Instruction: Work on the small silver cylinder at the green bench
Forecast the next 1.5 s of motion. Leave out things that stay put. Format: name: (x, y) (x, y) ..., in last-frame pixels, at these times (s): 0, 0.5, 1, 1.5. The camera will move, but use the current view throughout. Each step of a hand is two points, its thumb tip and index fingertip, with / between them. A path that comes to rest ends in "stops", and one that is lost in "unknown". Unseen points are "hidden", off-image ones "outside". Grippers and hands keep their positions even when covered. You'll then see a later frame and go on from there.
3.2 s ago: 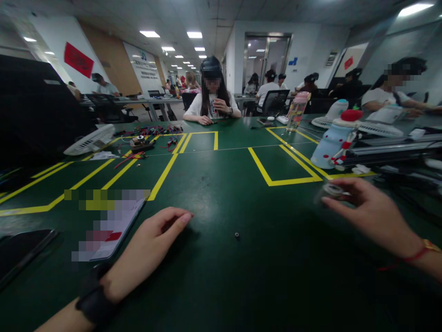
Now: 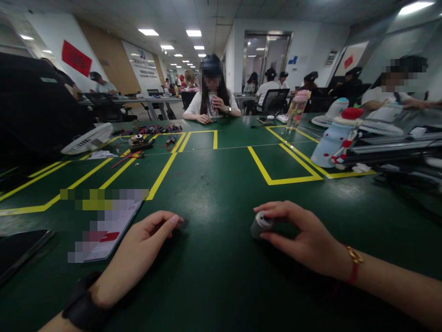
small silver cylindrical motor: (261, 224) (245, 222) stops
left hand: (179, 218)/(182, 222) (228, 217)/(234, 213) (237, 210)/(241, 215) (244, 209)/(247, 211)
right hand: (271, 233)/(267, 214) (247, 240)/(246, 203) stops

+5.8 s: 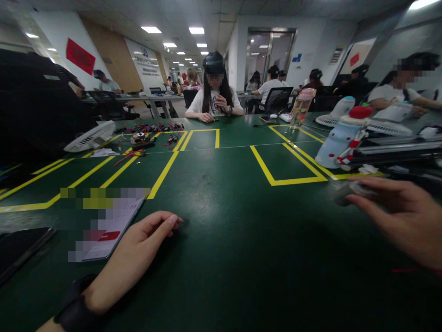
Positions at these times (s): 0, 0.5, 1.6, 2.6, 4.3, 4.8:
small silver cylindrical motor: (350, 192) (242, 224) (248, 225) (401, 204) hidden hidden
left hand: (177, 218)/(180, 223) (185, 222)/(188, 220) (239, 232)/(243, 230) (180, 220)/(184, 215) (180, 224)/(186, 221) (180, 224)/(186, 221)
right hand: (354, 197)/(359, 180) (242, 239)/(238, 216) (246, 238)/(243, 214) (251, 236)/(244, 225) unknown

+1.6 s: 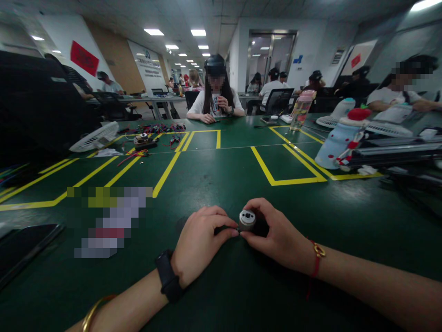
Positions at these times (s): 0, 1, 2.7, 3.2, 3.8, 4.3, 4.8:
small silver cylindrical motor: (247, 221) (394, 203) hidden hidden (307, 196) (241, 219) (242, 220)
tiny dark metal gear: (238, 230) (236, 229) hidden hidden hidden (242, 215) (229, 212)
left hand: (240, 230)/(243, 228) (182, 218)/(186, 214) (182, 222)/(188, 219) (183, 221)/(187, 219) (185, 222)/(189, 221) (206, 220)/(211, 210) (231, 215)/(232, 215)
right hand: (246, 235)/(243, 212) (251, 234)/(244, 223) unknown

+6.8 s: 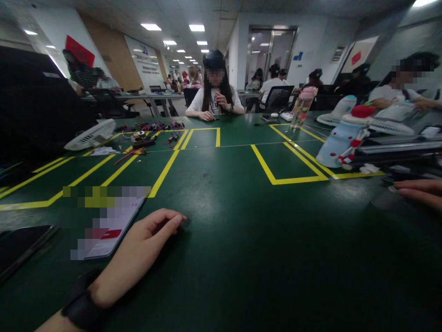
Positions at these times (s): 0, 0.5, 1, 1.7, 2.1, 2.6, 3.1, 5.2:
small silver cylindrical motor: hidden hidden (372, 189) (244, 223) (246, 223) (276, 203) (412, 201) hidden
tiny dark metal gear: hidden hidden hidden (244, 218) (235, 206) (235, 231) (235, 231) hidden
left hand: (183, 217)/(185, 221) (181, 219)/(185, 221) (182, 219)/(186, 221) (199, 222)/(204, 214) (235, 210)/(238, 211) (229, 224)/(229, 217) (176, 206)/(182, 212) (182, 215)/(186, 221)

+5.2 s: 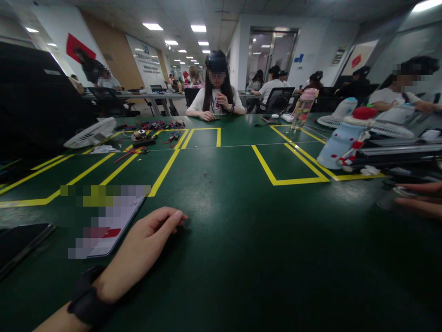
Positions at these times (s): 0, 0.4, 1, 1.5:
small silver cylindrical motor: hidden (392, 190) (248, 222) (249, 224)
left hand: (182, 215)/(186, 220) (185, 215)/(188, 219) (191, 216)/(194, 215) (249, 216)/(251, 217)

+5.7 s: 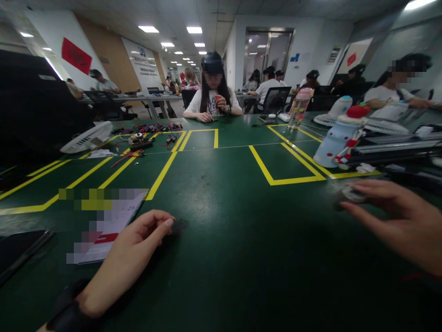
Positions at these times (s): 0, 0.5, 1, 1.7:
small silver cylindrical motor: hidden (245, 221) (247, 221) (326, 193)
tiny dark metal gear: hidden (245, 217) (242, 208) (238, 230)
left hand: (174, 220)/(174, 221) (187, 221)/(190, 218) (240, 209)/(244, 213) (191, 215)/(195, 216)

